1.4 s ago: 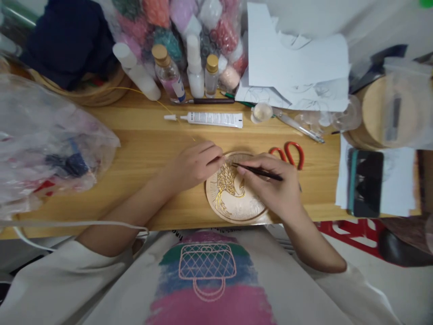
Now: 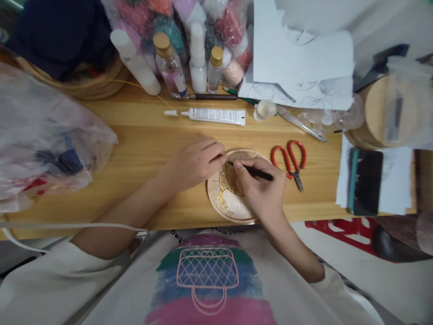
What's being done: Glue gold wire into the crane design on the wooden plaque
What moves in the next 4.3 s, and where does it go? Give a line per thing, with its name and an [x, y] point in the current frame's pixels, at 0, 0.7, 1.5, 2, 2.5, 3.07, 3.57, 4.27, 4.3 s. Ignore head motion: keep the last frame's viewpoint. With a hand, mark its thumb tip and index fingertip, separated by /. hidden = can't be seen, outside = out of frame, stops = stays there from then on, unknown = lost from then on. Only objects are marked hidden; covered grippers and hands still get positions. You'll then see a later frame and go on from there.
round wooden crane plaque: [237, 187] [240, 187] [240, 188] [245, 188] [224, 189] [221, 183] stops
black tweezers: [253, 171] [252, 172] [258, 172] [283, 168] [262, 186] [278, 171] [276, 163] [265, 167] [264, 167]
thin gold wire: [161, 101] hidden hidden hidden hidden hidden [169, 129] hidden hidden
left hand: [226, 158]/[219, 163] [216, 172]/[219, 179] [218, 173]/[230, 172] [221, 170]/[227, 172] [217, 160]/[217, 166] [218, 155]/[218, 162] [221, 153]/[215, 160] unknown
right hand: [236, 164]/[232, 167] [237, 163]/[232, 165] [243, 163]/[238, 165] [261, 160]/[261, 158] [250, 177]/[250, 173] [258, 162]/[259, 159] [256, 156]/[257, 152] [245, 162]/[244, 161] [245, 162]/[245, 161]

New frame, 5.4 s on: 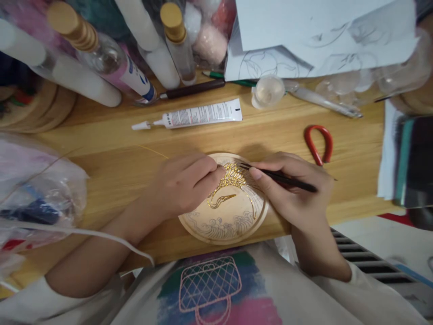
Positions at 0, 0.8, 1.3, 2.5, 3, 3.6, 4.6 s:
black tweezers: [279, 177] [274, 176] [273, 179] [268, 186] [269, 185] [270, 185] [263, 190]
left hand: [222, 169]/[212, 178] [222, 170]/[214, 180] [224, 173]/[222, 175] [229, 180]/[224, 184] [223, 173]/[221, 179] [222, 171]/[221, 176] [232, 178]/[225, 187]
right hand: [251, 172]/[250, 171] [249, 173]/[247, 174] [248, 174]/[246, 176] [244, 175]/[244, 179] [246, 175]/[246, 179] [247, 174]/[247, 179] [243, 176]/[242, 182]

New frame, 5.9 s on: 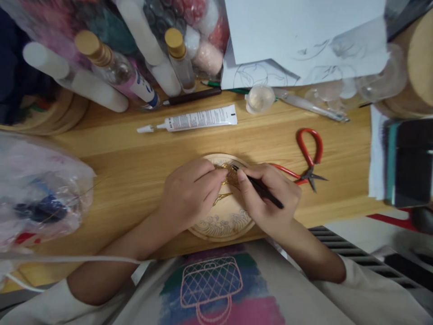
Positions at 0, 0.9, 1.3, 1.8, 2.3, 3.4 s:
black tweezers: [259, 187] [294, 178] [275, 170] [256, 167] stops
red-handled scissors: [304, 164] [304, 164] [304, 164] [297, 163] [302, 164] [299, 154]
right hand: [240, 176]/[240, 178] [265, 168]/[269, 159] [274, 165]/[258, 159] [294, 176]/[283, 165] [298, 172]/[297, 174] [287, 154]/[297, 129]

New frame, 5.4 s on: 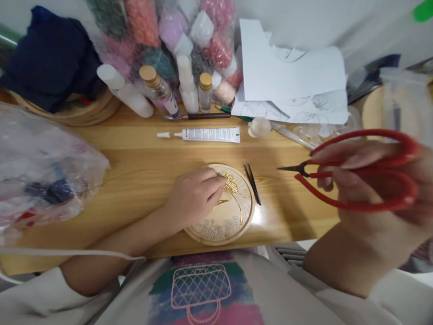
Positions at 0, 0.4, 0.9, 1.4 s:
red-handled scissors: [355, 170] [280, 182] [268, 180] [266, 180]
right hand: [323, 171]/[343, 176] [283, 197]/[276, 184] [268, 193]/[264, 187] [263, 192]/[261, 187]

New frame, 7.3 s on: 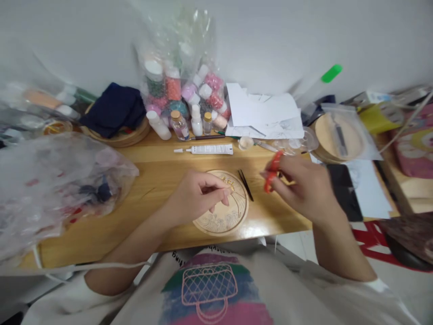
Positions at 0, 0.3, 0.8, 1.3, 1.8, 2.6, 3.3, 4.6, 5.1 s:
red-handled scissors: [273, 172] [271, 169] [284, 172] stops
white glue tube: [211, 149] [211, 149] [211, 149] [211, 149] [211, 149] [211, 149] [217, 149] [263, 158] [260, 159]
thin gold wire: [229, 188] [230, 181] [231, 178] [227, 176] hidden hidden hidden [191, 167] [191, 167]
left hand: [228, 191]/[228, 205] [229, 183]/[229, 192] [230, 183]/[231, 189] [221, 179]/[225, 185] [189, 161]/[192, 161] [191, 161]/[192, 162] [200, 151]/[200, 145] [271, 234]/[265, 238] [275, 235]/[269, 241]
right hand: [261, 174]/[265, 181] [269, 171]/[263, 170] [231, 178]/[229, 181] [228, 174]/[229, 179] [227, 162]/[227, 165] [228, 158]/[232, 166] [231, 148]/[233, 162] [250, 148]/[256, 155] [248, 158]/[252, 162]

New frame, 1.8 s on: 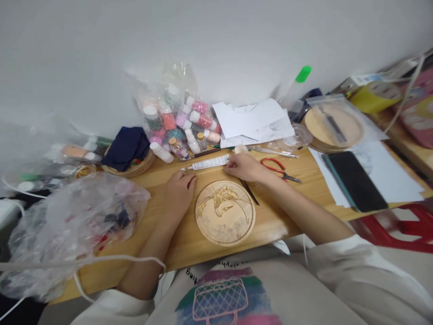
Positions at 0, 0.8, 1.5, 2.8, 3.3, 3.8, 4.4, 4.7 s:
white glue tube: [210, 162] [210, 162] [215, 162] [254, 163] [254, 164] stops
left hand: [193, 177]/[197, 177] [195, 178]/[196, 178] [202, 166]/[202, 162] [288, 239]/[283, 243] [291, 239]/[287, 247] stops
right hand: [228, 172]/[229, 174] [228, 168]/[233, 175] [227, 159]/[233, 171] [242, 156]/[251, 161] [245, 165]/[249, 168] [244, 165]/[247, 169] stops

